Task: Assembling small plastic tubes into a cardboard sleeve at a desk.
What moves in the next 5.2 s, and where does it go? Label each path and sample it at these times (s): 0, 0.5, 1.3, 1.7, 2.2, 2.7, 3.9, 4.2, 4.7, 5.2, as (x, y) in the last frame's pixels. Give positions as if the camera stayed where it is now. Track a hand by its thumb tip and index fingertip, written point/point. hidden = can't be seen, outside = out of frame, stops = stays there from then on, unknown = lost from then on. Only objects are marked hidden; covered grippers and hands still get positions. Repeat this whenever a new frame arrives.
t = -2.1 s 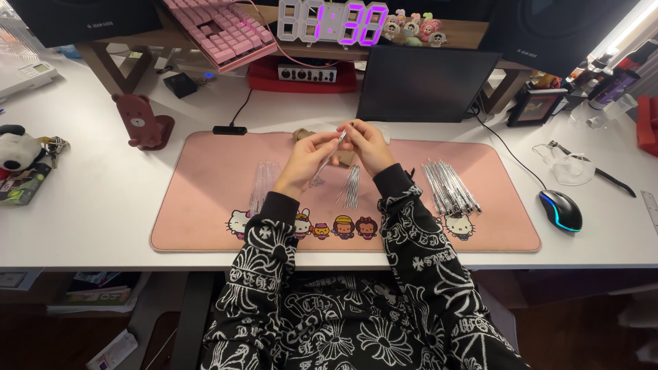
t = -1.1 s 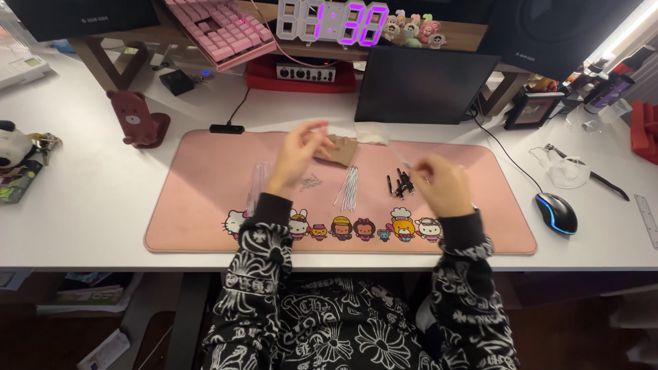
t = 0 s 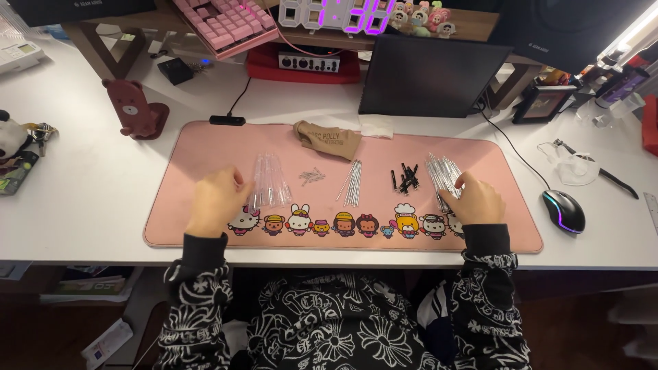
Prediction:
tan polishing cloth: (328, 140) (328, 140) (311, 130) (340, 125) (344, 126) (343, 125) (347, 126) (341, 127) stops
clear plastic pen barrel: hidden hidden hidden hidden (247, 185) hidden (336, 134) (338, 127) stops
left hand: (253, 185)/(238, 187) (247, 186)/(239, 190) (250, 185)/(241, 191) (244, 183)/(241, 189) (238, 180)/(233, 182) (288, 126)/(288, 125) (332, 138)/(334, 142) (334, 137)/(329, 135) (333, 136)/(325, 133) (336, 138)/(330, 137)
right hand: (442, 195)/(461, 192) (403, 167)/(417, 158) (312, 128)/(313, 125) (340, 113)/(341, 110) (344, 114)/(343, 111) (345, 112)/(344, 110) (349, 109)/(345, 109) (341, 114)/(339, 113) (339, 117)/(335, 117) (347, 110)/(343, 110)

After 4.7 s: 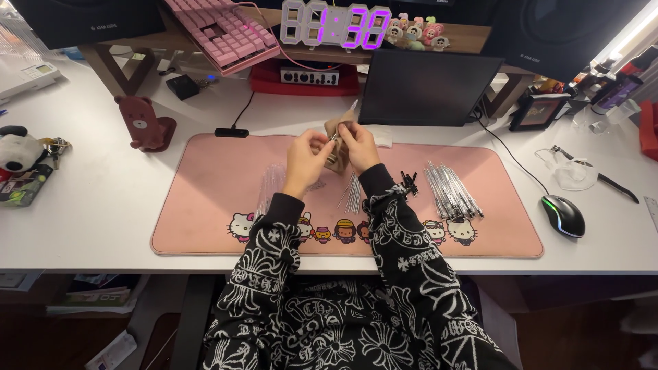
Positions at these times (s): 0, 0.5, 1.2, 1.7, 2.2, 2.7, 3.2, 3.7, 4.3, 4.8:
right hand: (340, 125)/(335, 125) (347, 119)/(343, 119) (347, 121)/(343, 120) (337, 124)/(334, 123) (356, 118)/(352, 116) (361, 118)/(361, 114) stops

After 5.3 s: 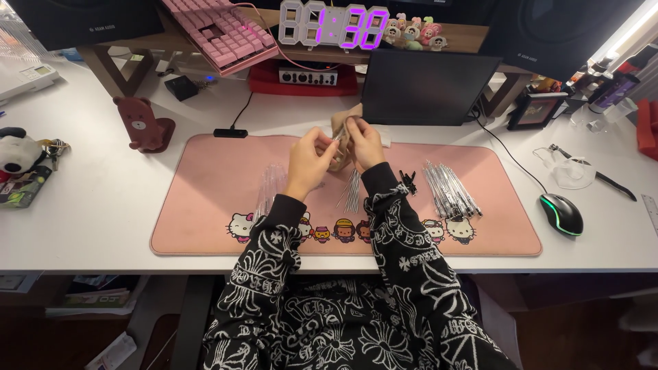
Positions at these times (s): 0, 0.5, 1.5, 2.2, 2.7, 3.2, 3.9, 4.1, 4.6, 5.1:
clear plastic pen barrel: (340, 135) (342, 135) (314, 125) (342, 135) stops
left hand: (339, 144)/(334, 145) (342, 146)/(334, 145) (316, 125)/(317, 121) (344, 144)/(338, 145) (341, 146)/(343, 150) (342, 146)/(343, 151) (339, 153)/(337, 154) (339, 152)/(336, 152) (343, 155)/(339, 156) (341, 151)/(338, 150)

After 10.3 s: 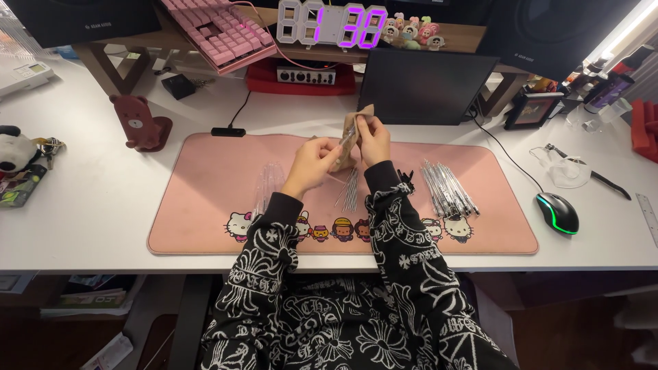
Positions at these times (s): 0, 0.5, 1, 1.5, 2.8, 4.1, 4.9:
clear plastic pen barrel: (347, 137) (346, 135) (344, 135) (331, 132) (339, 140) (343, 136) (344, 133)
left hand: (340, 149)/(340, 156) (340, 150)/(337, 152) (341, 149)/(336, 150) (333, 137)/(328, 135) (329, 141)/(339, 156) (336, 142)/(340, 147) (344, 143)/(339, 143)

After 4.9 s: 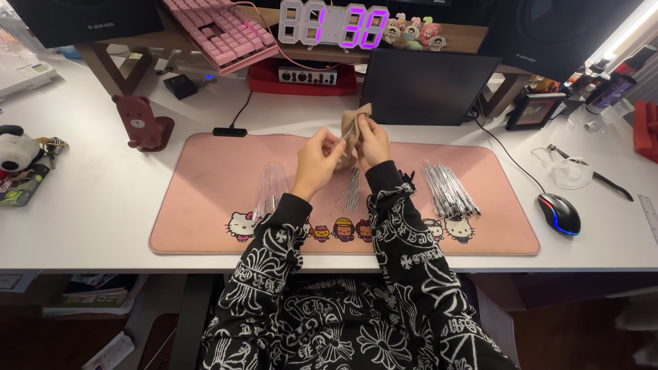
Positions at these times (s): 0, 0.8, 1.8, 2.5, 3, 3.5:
right hand: (359, 115)/(356, 115) (345, 120)/(341, 124) (371, 114)/(367, 114) (373, 114)/(368, 113) (372, 115)/(368, 113) (348, 121)/(345, 125)

